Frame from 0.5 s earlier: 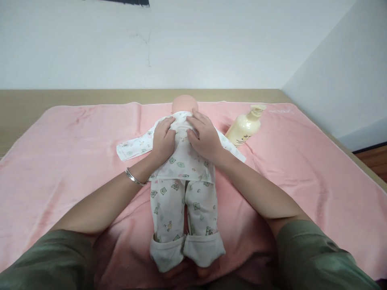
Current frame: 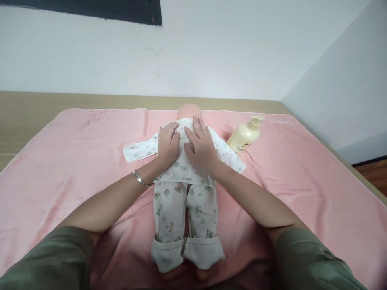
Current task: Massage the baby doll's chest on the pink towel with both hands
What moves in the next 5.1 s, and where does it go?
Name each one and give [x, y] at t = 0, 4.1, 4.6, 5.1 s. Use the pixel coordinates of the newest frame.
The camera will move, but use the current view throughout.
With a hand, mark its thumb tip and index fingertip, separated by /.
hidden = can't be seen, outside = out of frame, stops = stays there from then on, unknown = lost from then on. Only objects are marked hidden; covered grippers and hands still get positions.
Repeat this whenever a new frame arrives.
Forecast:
left hand: [177, 133]/[181, 125] [103, 173]/[110, 164] [221, 103]/[227, 109] [227, 106]/[241, 109]

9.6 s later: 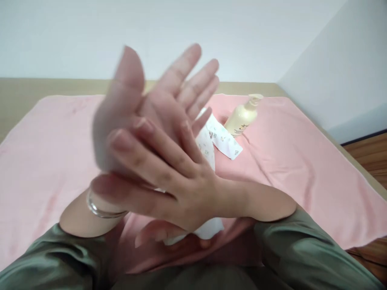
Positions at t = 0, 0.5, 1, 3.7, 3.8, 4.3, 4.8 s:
left hand: [126, 57]/[192, 57] [205, 127]/[216, 154] [177, 91]/[185, 96] [169, 110]/[175, 111] [168, 110]/[175, 111] [169, 110]/[176, 111] [166, 106]/[175, 111]
right hand: [135, 219]/[100, 176] [162, 161]/[145, 103] [178, 117]/[171, 100] [179, 133]/[163, 133] [180, 128]/[165, 123] [187, 116]/[190, 106] [186, 115]/[188, 104]

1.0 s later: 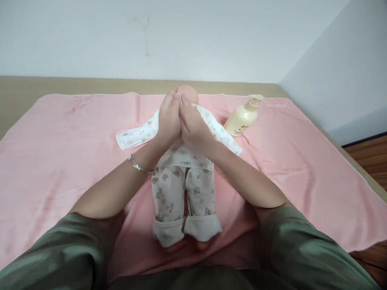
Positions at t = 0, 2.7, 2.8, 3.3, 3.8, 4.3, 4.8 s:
left hand: [176, 90]/[184, 96] [168, 109]/[174, 111] [167, 110]/[174, 111] [168, 109]/[175, 111] [165, 106]/[174, 111] [175, 112]/[178, 112] [178, 112]/[176, 120]
right hand: [177, 117]/[170, 100] [177, 133]/[162, 133] [178, 128]/[163, 123] [186, 116]/[189, 105] [185, 115]/[187, 104] [185, 113]/[191, 104] [187, 119]/[188, 122]

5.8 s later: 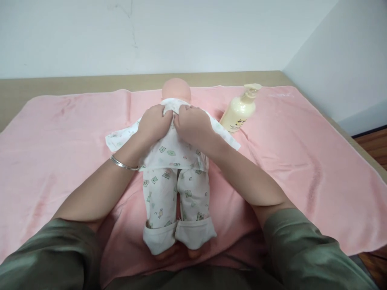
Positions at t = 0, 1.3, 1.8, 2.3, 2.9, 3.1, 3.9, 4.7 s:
right hand: [179, 115]/[181, 116] [177, 111]/[182, 106] [177, 115]/[180, 112] [179, 117]/[179, 115] [179, 112]/[183, 109] [179, 111]/[184, 110] [176, 112]/[182, 106] [176, 114]/[180, 118]

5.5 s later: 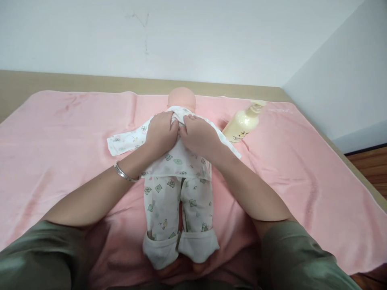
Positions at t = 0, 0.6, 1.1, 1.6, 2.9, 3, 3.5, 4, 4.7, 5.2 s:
right hand: [184, 124]/[183, 128] [185, 119]/[187, 126] [185, 124]/[185, 130] [188, 129]/[188, 138] [182, 131]/[178, 121] [184, 123]/[182, 121] [181, 130]/[176, 119] [181, 131]/[181, 116] [179, 126]/[185, 114] [180, 125]/[186, 115]

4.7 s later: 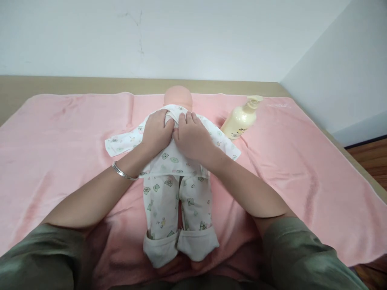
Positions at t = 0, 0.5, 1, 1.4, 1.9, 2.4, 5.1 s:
left hand: [169, 119]/[173, 119] [170, 119]/[173, 119] [172, 119]/[171, 109] [171, 120]/[173, 115] [170, 120]/[171, 119] [169, 121]/[168, 112] [181, 120]/[180, 108]
right hand: [176, 125]/[182, 112] [177, 124]/[183, 113] [179, 117]/[184, 112] [178, 118]/[183, 121] [185, 117]/[183, 125] [181, 119]/[176, 100] unknown

